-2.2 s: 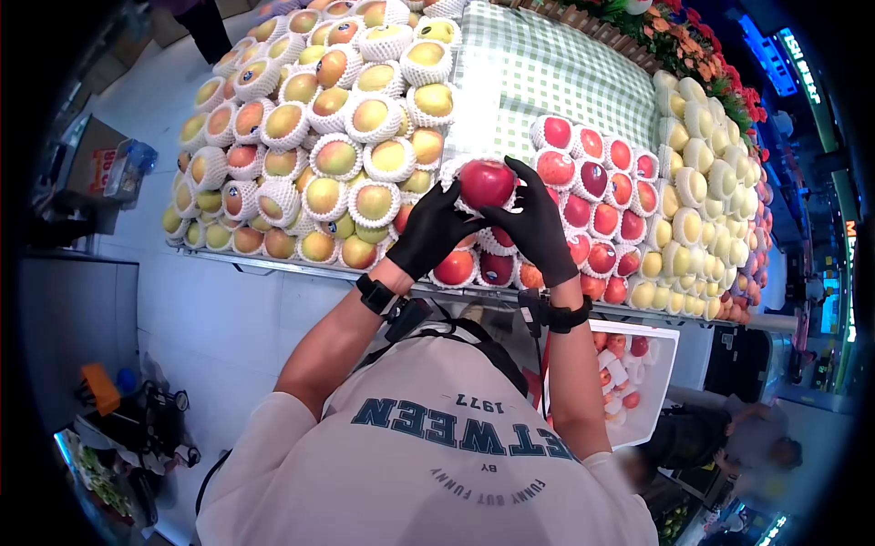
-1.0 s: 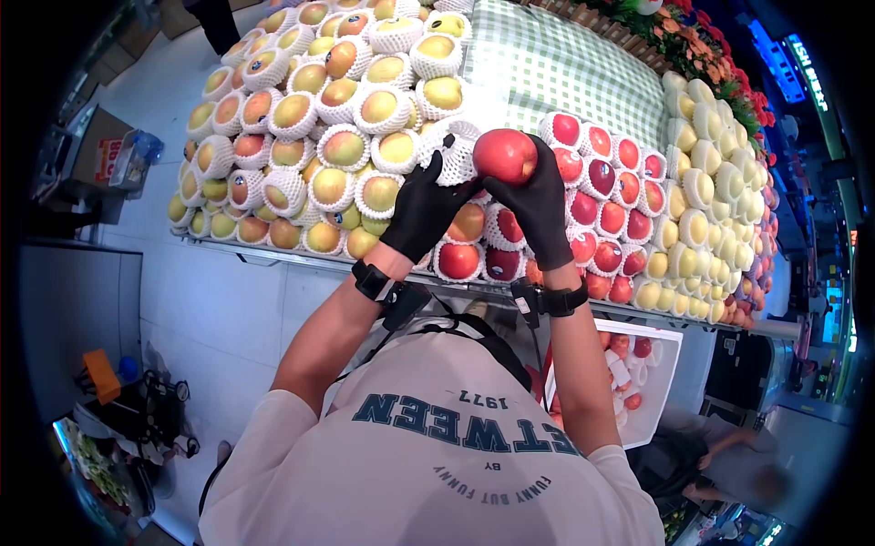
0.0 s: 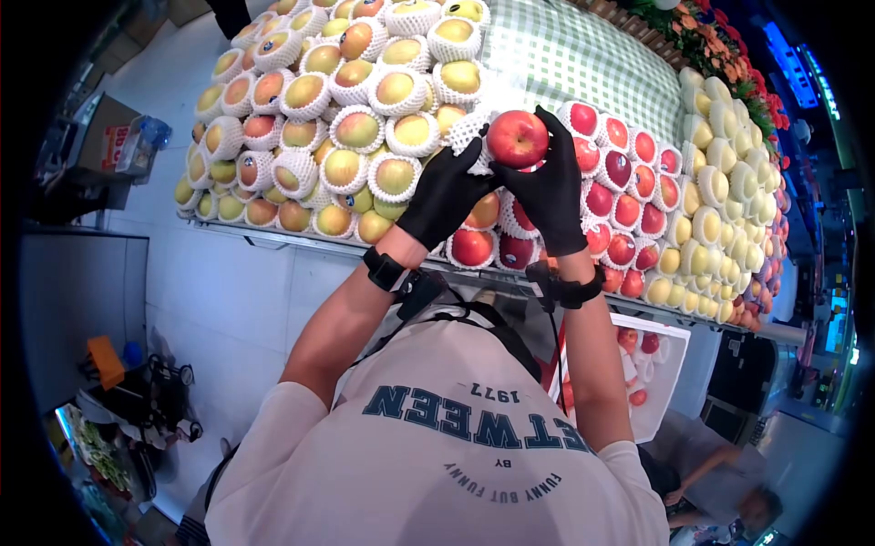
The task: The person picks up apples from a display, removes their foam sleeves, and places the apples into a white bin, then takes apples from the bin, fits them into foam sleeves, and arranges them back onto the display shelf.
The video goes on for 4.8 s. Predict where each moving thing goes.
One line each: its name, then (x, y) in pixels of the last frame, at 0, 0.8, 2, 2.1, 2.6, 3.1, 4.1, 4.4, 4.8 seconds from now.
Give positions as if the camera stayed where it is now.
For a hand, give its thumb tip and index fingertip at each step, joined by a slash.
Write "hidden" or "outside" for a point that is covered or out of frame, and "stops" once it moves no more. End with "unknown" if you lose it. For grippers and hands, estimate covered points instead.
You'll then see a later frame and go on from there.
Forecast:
dark red apple: (517, 139) (541, 146) (649, 268) (668, 284) (648, 385) (650, 374) (655, 364) stops
white foam net sleeve: (469, 139) (475, 163) (622, 255) (647, 264) hidden hidden (645, 371) stops
left hand: (500, 179)/(495, 136) (488, 192)/(477, 151) (520, 216)/(529, 192) (539, 221)/(544, 196) (577, 230)/(577, 225) (588, 250)/(587, 245) (580, 274)/(586, 266) (567, 240)/(559, 246) (494, 202)/(486, 212)
right hand: (495, 167)/(539, 115) (526, 164)/(553, 133) (654, 273)/(647, 261) (672, 291)/(671, 274) (639, 375)/(648, 385) (648, 367)/(653, 383) (612, 375)/(616, 368) (609, 368)/(610, 360) (580, 355)/(581, 348)

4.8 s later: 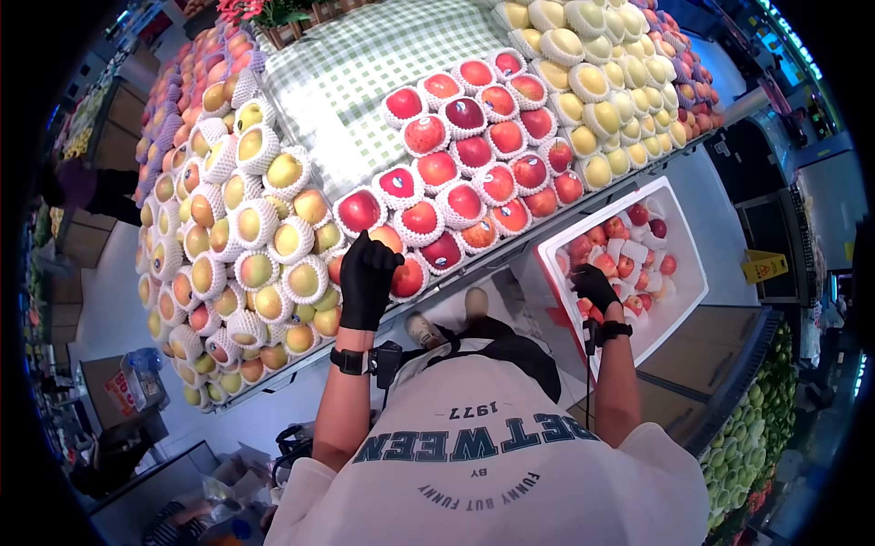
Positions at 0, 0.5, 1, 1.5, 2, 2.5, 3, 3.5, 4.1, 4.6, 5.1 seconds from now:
left hand: (370, 245)/(371, 257) (416, 242)/(434, 259) (558, 266)/(556, 269) (569, 272)/(561, 277) (557, 278)/(551, 278) (559, 276)/(550, 273) (561, 260)/(553, 267) (502, 255)/(512, 264) (390, 250)/(398, 255) (354, 254)/(365, 249) (344, 263)/(353, 263)
right hand: (573, 281)/(571, 275) (570, 298)/(570, 288) (648, 317)/(657, 311) (669, 315)/(672, 316) (670, 318)/(670, 315) (668, 316)/(669, 314) (674, 310)/(681, 319) (641, 276)/(639, 278) (597, 246)/(595, 238) (477, 117)/(480, 116) (389, 123)/(396, 101)

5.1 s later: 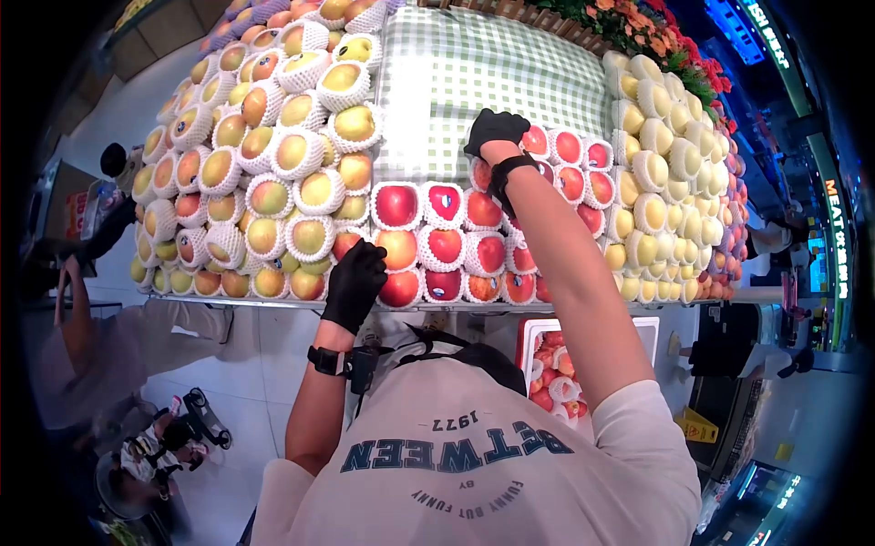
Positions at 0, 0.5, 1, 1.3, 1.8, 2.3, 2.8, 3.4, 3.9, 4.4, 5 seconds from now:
red-yellow apple with sticker: (497, 124) (500, 112) (507, 219) (486, 254) (463, 289) (447, 296) (443, 295) (437, 287) (510, 330) (566, 376) (600, 418)
white foam net sleeve: (483, 121) (486, 110) (505, 218) (479, 246) (461, 269) (445, 272) (448, 271) (436, 258) (484, 300) (555, 368) (596, 383)
left hand: (358, 245)/(367, 251) (367, 240)/(378, 241) (477, 229)/(482, 205) (484, 267)/(476, 228) (446, 271)/(450, 264) (425, 263)/(420, 261) (423, 262)/(427, 261) (413, 261)/(433, 263) (481, 323)/(486, 295) (547, 379)/(551, 369) (543, 369)/(542, 359)
right hand: (472, 142)/(489, 126) (477, 127)/(506, 93) (485, 238)/(533, 198) (480, 279)/(521, 237) (439, 303)/(486, 255) (428, 316)/(468, 258) (420, 316)/(464, 261) (420, 310)/(469, 277) (487, 342)/(523, 312) (558, 381)/(568, 365) (595, 411)/(603, 416)

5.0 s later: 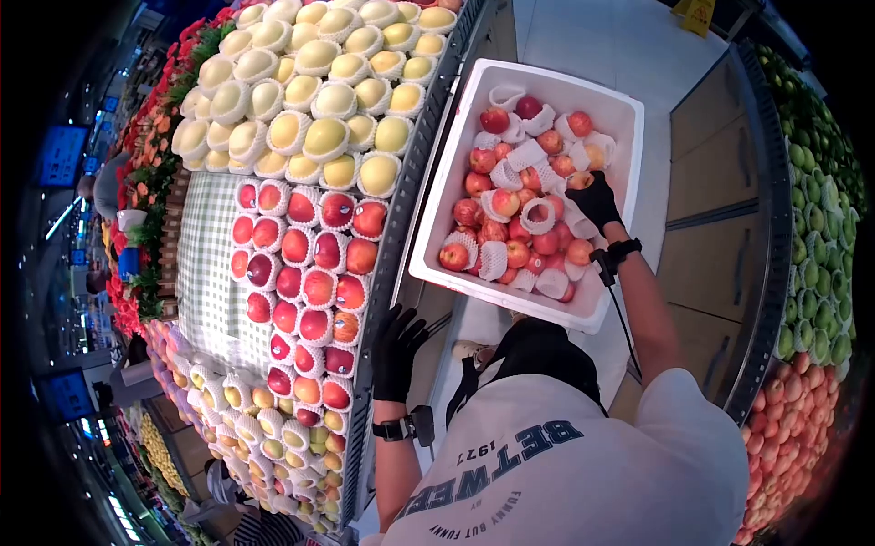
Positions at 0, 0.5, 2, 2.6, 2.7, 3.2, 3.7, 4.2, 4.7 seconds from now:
red-yellow apple with sticker: (581, 183) (567, 135) (561, 148) stops
white foam net sleeve: (497, 202) (557, 144) (552, 150) (558, 159) (558, 159) hidden hidden hidden hidden
left hand: (395, 323)/(401, 307) (395, 312)/(401, 299) (387, 317)/(394, 308) (352, 329)/(358, 344) (341, 335)/(346, 355) (291, 371)/(297, 385) (287, 387)/(289, 394) (268, 392)/(279, 401) (279, 410)/(280, 413)
right hand: (565, 190)/(585, 174) (557, 143)/(562, 132) (552, 147)/(569, 141) (574, 164)/(581, 155) (584, 175)/(587, 170) (542, 218)/(533, 208) (399, 213)/(412, 214) (241, 271)/(234, 242) (249, 282)/(239, 260)

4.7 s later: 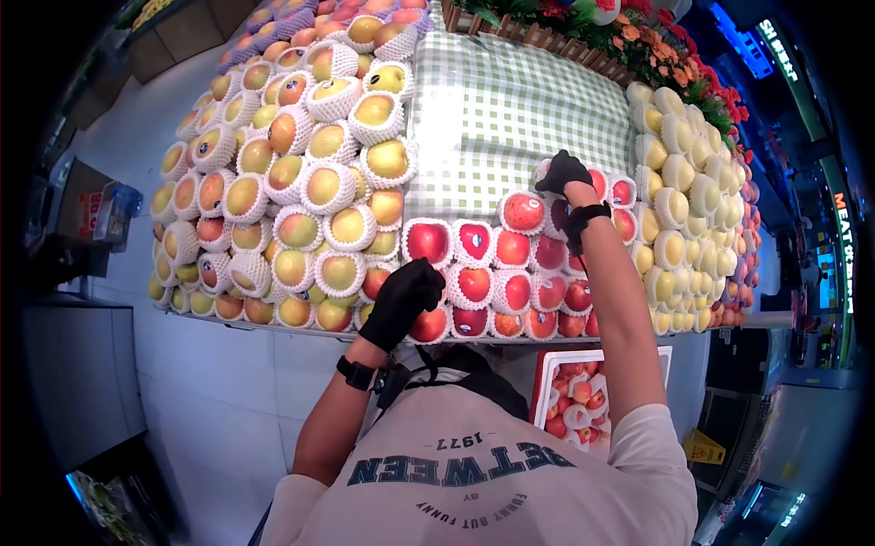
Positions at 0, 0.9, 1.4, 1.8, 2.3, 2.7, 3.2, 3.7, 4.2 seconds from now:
red-orange apple: (551, 172) (479, 240) (437, 296) (445, 319) (440, 314) (428, 312) (513, 321) (610, 375) (612, 422)
white foam net sleeve: (544, 171) (461, 242) (427, 281) (427, 297) (422, 296) (405, 285) (444, 307) (515, 339) (562, 360)
left hand: (435, 291)/(433, 294) (391, 276)/(409, 255) (412, 285)/(425, 275) (416, 300)/(432, 291) (414, 306)/(427, 292) (398, 308)/(412, 300) (445, 327)/(448, 297) (514, 344)/(520, 337) (555, 366)/(555, 373)
right hand: (540, 187)/(556, 167) (452, 261)/(491, 211) (422, 325)/(460, 275) (421, 334)/(466, 303) (424, 336)/(460, 309) (404, 334)/(440, 298) (527, 342)/(520, 308) (591, 384)/(616, 370) (603, 428)/(625, 423)

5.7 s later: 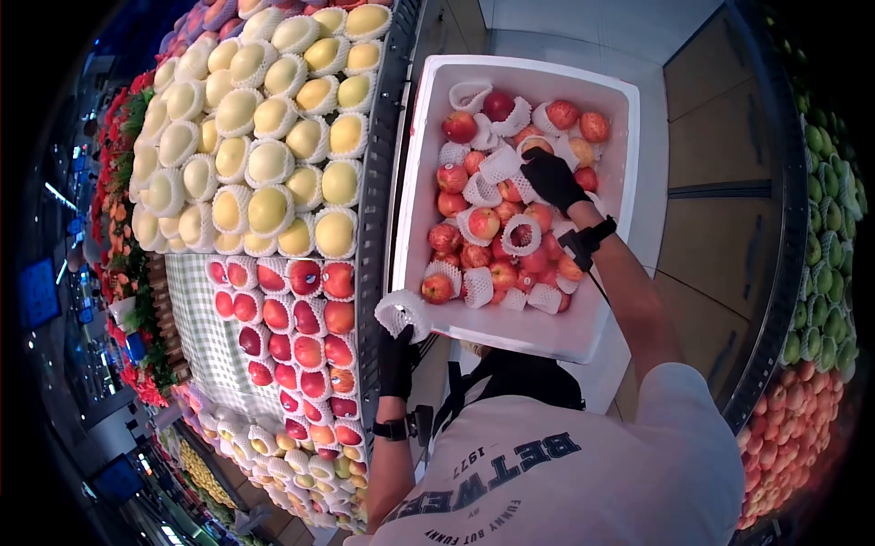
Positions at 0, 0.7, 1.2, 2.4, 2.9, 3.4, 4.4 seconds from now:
white foam net sleeve: (402, 315) (460, 294) (561, 192) hidden hidden hidden hidden
red apple in foam sleeve: (260, 374) (260, 374) (260, 374) (260, 374) (260, 374) (262, 376) (275, 461)
left hand: (412, 329)/(407, 316) (467, 335)/(468, 304) (414, 365)/(412, 339) (322, 453)/(329, 450) (319, 465)/(319, 459) (314, 469)/(314, 464) (277, 474)/(271, 455)
right hand: (523, 172)/(525, 161) (476, 316)/(472, 288) (553, 212)/(573, 187) (427, 301)/(418, 297) (277, 385)/(262, 377) (275, 390)/(250, 376) (293, 469)/(258, 462)

